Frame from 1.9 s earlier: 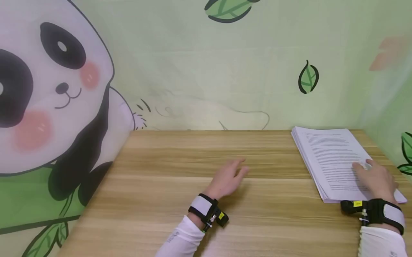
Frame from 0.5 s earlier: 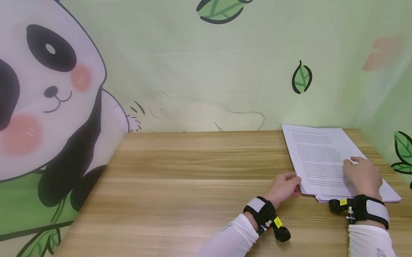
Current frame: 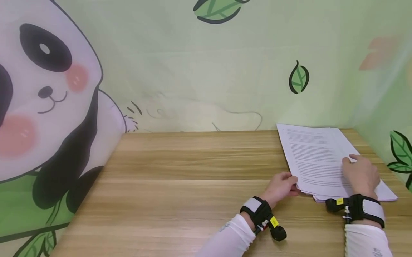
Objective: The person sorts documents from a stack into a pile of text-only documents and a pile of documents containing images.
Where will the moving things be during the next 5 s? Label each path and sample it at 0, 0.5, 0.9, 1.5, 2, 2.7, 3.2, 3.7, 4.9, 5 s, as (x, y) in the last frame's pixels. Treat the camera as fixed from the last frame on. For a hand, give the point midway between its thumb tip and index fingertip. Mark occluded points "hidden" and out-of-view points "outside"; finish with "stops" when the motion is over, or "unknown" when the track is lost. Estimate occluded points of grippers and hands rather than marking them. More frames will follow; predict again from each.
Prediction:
full-page text document: (318, 158) (300, 158) (289, 153) (258, 131) (232, 138) (204, 148) (190, 160) (185, 163) (182, 165) (182, 165)
left hand: (289, 173) (276, 169) (259, 164) (227, 151) (203, 147) (178, 152) (165, 161) (159, 164) (173, 149) (179, 148)
right hand: (335, 154) (321, 150) (308, 144) (270, 137) (248, 144) (221, 148) (213, 156) (207, 159) (235, 150) (242, 146)

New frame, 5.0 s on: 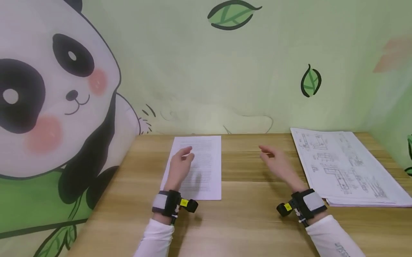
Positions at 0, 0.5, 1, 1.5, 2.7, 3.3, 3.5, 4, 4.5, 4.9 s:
technical drawing sheet: (341, 165) (341, 165) (341, 165) (341, 165) (307, 158) (282, 138) (274, 144) (265, 158) (264, 164) (263, 165)
left hand: (191, 149) (223, 151) (257, 163) (276, 170) (276, 168) (252, 155) (244, 156) (234, 163) (235, 169) (234, 169)
right hand: (253, 148) (296, 143) (330, 148) (345, 156) (321, 152) (294, 143) (288, 145) (279, 154) (277, 158) (277, 159)

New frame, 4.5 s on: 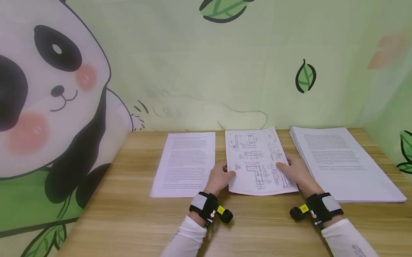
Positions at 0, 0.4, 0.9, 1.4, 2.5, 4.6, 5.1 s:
partial-page text document: (339, 161) (339, 161) (339, 161) (339, 161) (338, 159) (313, 139) (270, 129)
left hand: (230, 166) (228, 166) (225, 159) (251, 161) (302, 177) (279, 160) (238, 152)
right hand: (272, 154) (272, 156) (294, 145) (341, 151) (348, 154) (322, 140) (282, 139)

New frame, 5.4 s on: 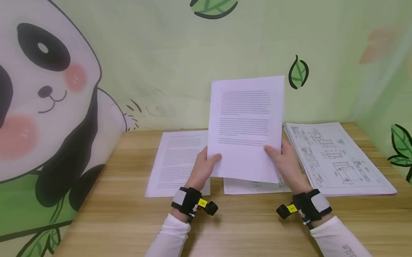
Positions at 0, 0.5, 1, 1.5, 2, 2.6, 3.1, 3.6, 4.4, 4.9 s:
partial-page text document: (245, 128) (222, 132) (193, 146) (182, 155) (181, 159) stops
left hand: (217, 148) (194, 145) (168, 152) (157, 159) (156, 161) (154, 159) (164, 149) (177, 142) (240, 150) (269, 162)
right hand: (260, 138) (239, 141) (215, 150) (207, 159) (204, 165) (206, 162) (223, 150) (275, 135) (327, 139) (341, 150)

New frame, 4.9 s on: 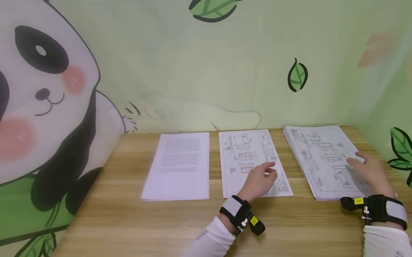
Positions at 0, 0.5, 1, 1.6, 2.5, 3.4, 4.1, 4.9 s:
technical drawing sheet with red stamp: (330, 161) (330, 160) (327, 160) (317, 157) (274, 134) (252, 149) (250, 159) (249, 160)
left hand: (269, 164) (295, 177) (298, 177) (292, 168) (245, 156) (222, 162) (220, 167) (219, 166)
right hand: (341, 152) (343, 154) (344, 155) (334, 155) (286, 141) (268, 152) (269, 155) (277, 149)

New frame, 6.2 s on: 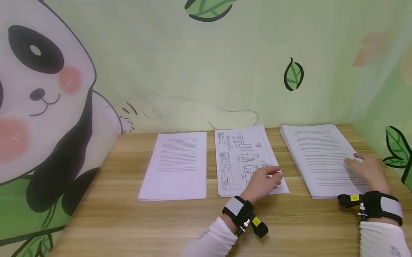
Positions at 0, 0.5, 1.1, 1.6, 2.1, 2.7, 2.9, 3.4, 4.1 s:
dense text document: (326, 159) (326, 159) (325, 159) (315, 157) (304, 156) (288, 132) (280, 126) (253, 126) (203, 140)
left hand: (273, 168) (295, 176) (296, 176) (291, 173) (285, 170) (257, 154) (247, 150) (221, 148) (180, 150)
right hand: (338, 154) (338, 154) (338, 154) (333, 154) (327, 153) (301, 137) (292, 134) (269, 134) (223, 146)

